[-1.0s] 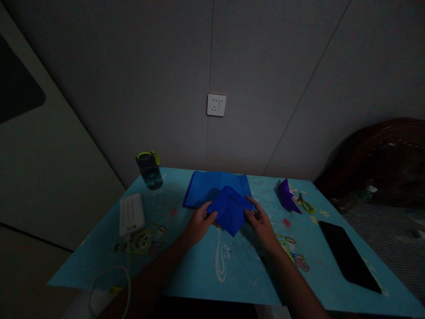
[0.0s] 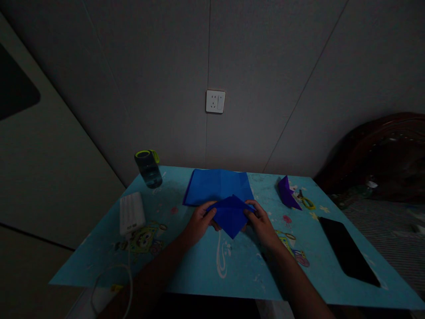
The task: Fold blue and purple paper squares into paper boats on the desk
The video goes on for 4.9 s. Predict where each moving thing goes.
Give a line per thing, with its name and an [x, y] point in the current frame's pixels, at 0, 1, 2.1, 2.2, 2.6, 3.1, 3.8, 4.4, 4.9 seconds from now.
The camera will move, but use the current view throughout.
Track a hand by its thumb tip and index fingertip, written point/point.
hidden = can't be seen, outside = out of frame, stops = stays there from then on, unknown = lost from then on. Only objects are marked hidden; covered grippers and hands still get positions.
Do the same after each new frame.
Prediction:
dark blue folded paper boat: [232, 215] [232, 219] [231, 224] [231, 225] [231, 217] [230, 215] [230, 226] [233, 228] [234, 214]
left hand: [218, 209]/[220, 204] [225, 223]/[228, 221] [227, 219]/[226, 219] [228, 221]/[225, 222] [224, 216]/[220, 214] [227, 223]/[227, 206] [229, 225]/[229, 218] [232, 228]/[228, 215] [221, 211]/[213, 211]
right hand: [244, 209]/[243, 205] [242, 210]/[239, 208] [237, 218]/[228, 215] [237, 219]/[229, 216] [240, 210]/[240, 208] [241, 208]/[236, 209] [230, 221]/[228, 221] [235, 214]/[232, 217] [257, 202]/[250, 204]

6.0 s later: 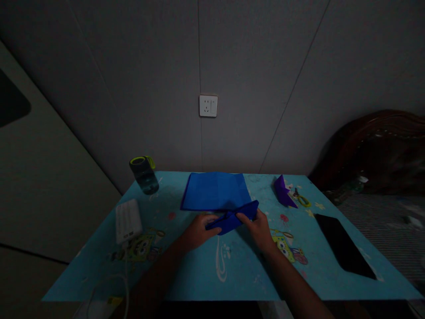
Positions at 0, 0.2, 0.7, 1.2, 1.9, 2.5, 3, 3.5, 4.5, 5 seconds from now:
dark blue folded paper boat: [232, 219] [229, 225] [224, 231] [227, 231] [243, 215] [247, 197] [252, 195] [254, 212] [225, 285] [261, 211]
left hand: [221, 230]/[223, 220] [227, 232]/[228, 227] [232, 234]/[234, 233] [231, 241]/[232, 243] [232, 233]/[232, 238] [231, 227]/[231, 237] [225, 223]/[230, 239] unknown
right hand: [238, 213]/[240, 209] [229, 220]/[233, 220] [244, 208]/[239, 225] [247, 206]/[239, 210] [239, 208]/[236, 220] [233, 213]/[231, 224] [234, 213]/[228, 223] [224, 233]/[223, 243] [223, 243]/[232, 240] [264, 209]/[265, 209]

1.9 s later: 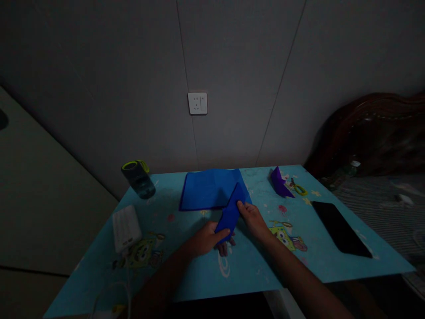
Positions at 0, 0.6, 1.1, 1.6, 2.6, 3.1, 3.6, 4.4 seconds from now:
dark blue folded paper boat: [230, 214] [236, 194] [241, 191] [245, 208] [219, 286] [255, 205] [264, 192] [248, 185]
left hand: [231, 229]/[232, 234] [230, 223]/[231, 233] [224, 220]/[230, 235] unknown
right hand: [236, 204]/[234, 216] [230, 209]/[229, 220] [231, 210]/[227, 219] [223, 230]/[223, 240] [223, 240]/[232, 235] [262, 202]/[263, 202] [272, 194]/[274, 194] [239, 193]/[245, 189]

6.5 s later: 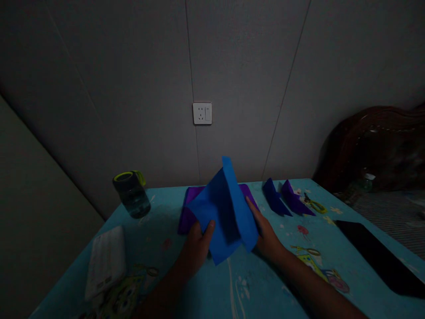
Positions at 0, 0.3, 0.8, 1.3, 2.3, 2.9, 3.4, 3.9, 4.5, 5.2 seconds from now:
light blue paper sheet: [224, 212] [235, 205] [238, 239] [241, 238] [232, 230] [246, 193] [219, 211] [231, 216] [233, 249] [232, 252]
left hand: [215, 220]/[215, 221] [209, 223]/[211, 222] [213, 220]/[213, 212] [204, 229]/[210, 230] [214, 222]/[209, 216] [203, 214]/[207, 206] [215, 226]/[217, 222] [226, 238]/[230, 245] [218, 223]/[220, 227] [216, 222]/[224, 235]
right hand: [244, 223]/[246, 196] [252, 212]/[253, 196] [250, 221]/[247, 209] [260, 203]/[254, 200] [251, 215]/[248, 206] [264, 219]/[258, 209] [241, 242]/[233, 236] [235, 231]/[236, 227] [253, 207]/[247, 203] [240, 227]/[235, 222]

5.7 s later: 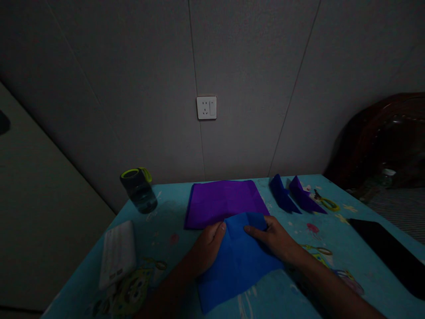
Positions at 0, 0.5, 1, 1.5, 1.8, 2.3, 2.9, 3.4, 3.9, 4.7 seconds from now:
light blue paper sheet: [238, 257] [226, 259] [224, 258] [226, 253] [227, 252] [230, 230] [229, 230] [229, 231] [231, 237] [232, 237]
left hand: [226, 223]/[229, 238] [221, 219]/[223, 233] [222, 219]/[221, 233] [221, 219]/[216, 232] [220, 217]/[218, 223] [219, 223]/[218, 212] [227, 241]/[230, 227] [225, 242]/[229, 232] [223, 234]/[228, 229] [231, 243]/[233, 233]
right hand: [245, 229]/[240, 228] [256, 251]/[225, 231] [245, 255]/[224, 233] [239, 237]/[230, 220] [237, 233]/[234, 236] [244, 229]/[240, 223] [240, 254]/[235, 229] [243, 232]/[234, 227] [242, 228]/[240, 224] [239, 240]/[234, 232]

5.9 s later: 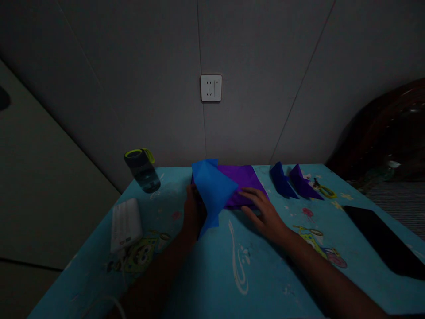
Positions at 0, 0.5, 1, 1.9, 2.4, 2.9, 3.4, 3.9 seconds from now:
light blue paper sheet: hidden [225, 201] [229, 199] [225, 195] [228, 197] [224, 191] [229, 186] [233, 183]
right hand: [243, 208]/[238, 193] [244, 209]/[239, 190] [245, 204]/[241, 186] [242, 207]/[239, 188] [246, 208]/[240, 190] [254, 203]/[242, 195] [251, 201]/[245, 200] [259, 191]/[256, 195]

